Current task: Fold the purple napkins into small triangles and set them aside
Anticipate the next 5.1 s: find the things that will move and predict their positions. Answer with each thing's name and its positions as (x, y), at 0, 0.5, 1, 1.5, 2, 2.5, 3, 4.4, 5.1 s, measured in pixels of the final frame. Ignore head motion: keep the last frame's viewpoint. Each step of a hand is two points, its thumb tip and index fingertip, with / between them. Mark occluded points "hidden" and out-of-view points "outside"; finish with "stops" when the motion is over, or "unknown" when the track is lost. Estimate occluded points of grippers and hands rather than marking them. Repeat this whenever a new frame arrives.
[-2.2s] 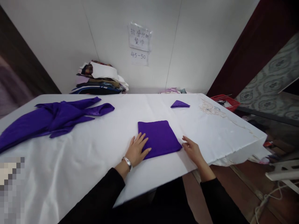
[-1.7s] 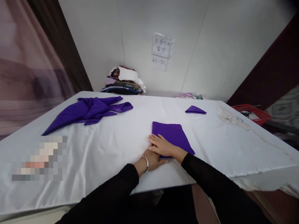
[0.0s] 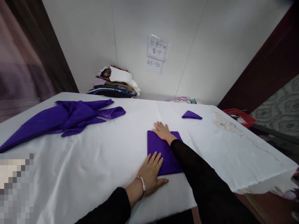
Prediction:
left hand: (168, 181)/(165, 159) (169, 181)/(165, 159) (168, 179)/(165, 158) (165, 174)/(164, 157) (157, 169)/(157, 170) (154, 171)/(155, 172) (154, 170)/(155, 172) (154, 171)/(156, 171) (148, 173)/(152, 171)
right hand: (154, 129)/(155, 123) (174, 127)/(176, 124) (157, 161)/(158, 148) (198, 154)/(196, 147) (198, 171)/(192, 163) (196, 172)/(191, 163) (193, 167)/(194, 169) (194, 167)/(189, 165) (193, 171)/(188, 167)

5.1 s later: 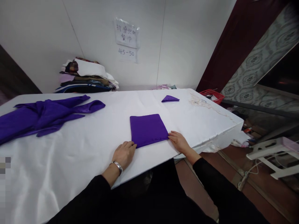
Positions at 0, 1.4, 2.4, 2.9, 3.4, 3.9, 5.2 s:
purple napkin: (148, 129) (147, 128) (147, 128) (147, 128) (147, 128) (147, 128) (133, 146)
left hand: (133, 148)/(137, 147) (139, 151)/(141, 145) (148, 151)/(145, 141) (138, 151)/(137, 140) (149, 143)/(152, 137) (147, 140)/(150, 140) (116, 132)/(115, 132)
right hand: (170, 139)/(166, 138) (131, 132)/(132, 124) unknown

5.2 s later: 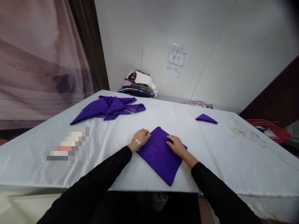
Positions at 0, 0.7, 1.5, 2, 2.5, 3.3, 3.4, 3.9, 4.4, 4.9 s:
left hand: (151, 135)/(150, 134) (153, 132)/(152, 135) (151, 132)/(151, 133) (150, 131)/(150, 132) (147, 136)/(148, 132) (161, 141)/(156, 131) (161, 141)/(156, 132) (161, 141)/(156, 132) (158, 141)/(155, 132) (161, 141)/(156, 132)
right hand: (168, 142)/(165, 137) (169, 146)/(168, 141) (166, 145)/(165, 138) (151, 138)/(153, 130) (153, 135)/(155, 128) (155, 135)/(155, 128) (156, 135)/(156, 128) (180, 142)/(182, 136) (150, 163)/(153, 145) (169, 159)/(169, 147)

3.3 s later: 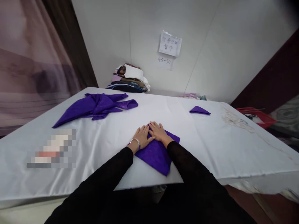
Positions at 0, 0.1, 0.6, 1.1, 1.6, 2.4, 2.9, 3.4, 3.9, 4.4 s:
left hand: (155, 137)/(150, 127) (155, 137)/(149, 128) (155, 137)/(150, 128) (152, 137)/(149, 128) (155, 137)/(150, 128) (153, 140)/(148, 129) (145, 152)/(140, 140) (138, 143)/(136, 140) (140, 133)/(136, 127) (140, 133)/(137, 127)
right hand: (149, 131)/(149, 124) (150, 132)/(150, 124) (175, 137)/(176, 130) (144, 160)/(147, 142) (163, 155)/(163, 142) (144, 130)/(145, 125) (144, 131)/(145, 125) (144, 132)/(145, 125) (145, 127)/(145, 127) (148, 125)/(147, 123)

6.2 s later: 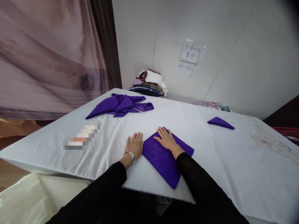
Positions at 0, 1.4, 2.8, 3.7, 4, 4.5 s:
purple napkin: (167, 154) (165, 151) (160, 137) (160, 136) (161, 137) (164, 145)
left hand: (142, 142)/(142, 134) (158, 164)/(167, 160) (154, 154)/(156, 148) (164, 149)/(167, 149) (160, 155)/(166, 154) (153, 156)/(158, 153)

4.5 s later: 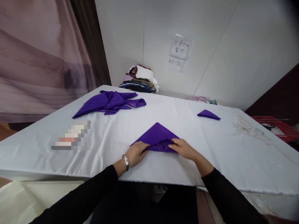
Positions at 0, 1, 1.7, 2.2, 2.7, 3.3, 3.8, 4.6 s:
left hand: (147, 150)/(151, 146) (135, 143)/(135, 136) (130, 144)/(133, 138) (132, 144)/(135, 141) (141, 139)/(144, 134) (160, 133)/(159, 127) stops
right hand: (169, 145)/(170, 149) (161, 127)/(162, 129) (160, 128)/(162, 129) (160, 128)/(162, 129) (159, 127)/(162, 128) (164, 129)/(165, 127) (174, 131)/(175, 131) (183, 133)/(181, 130)

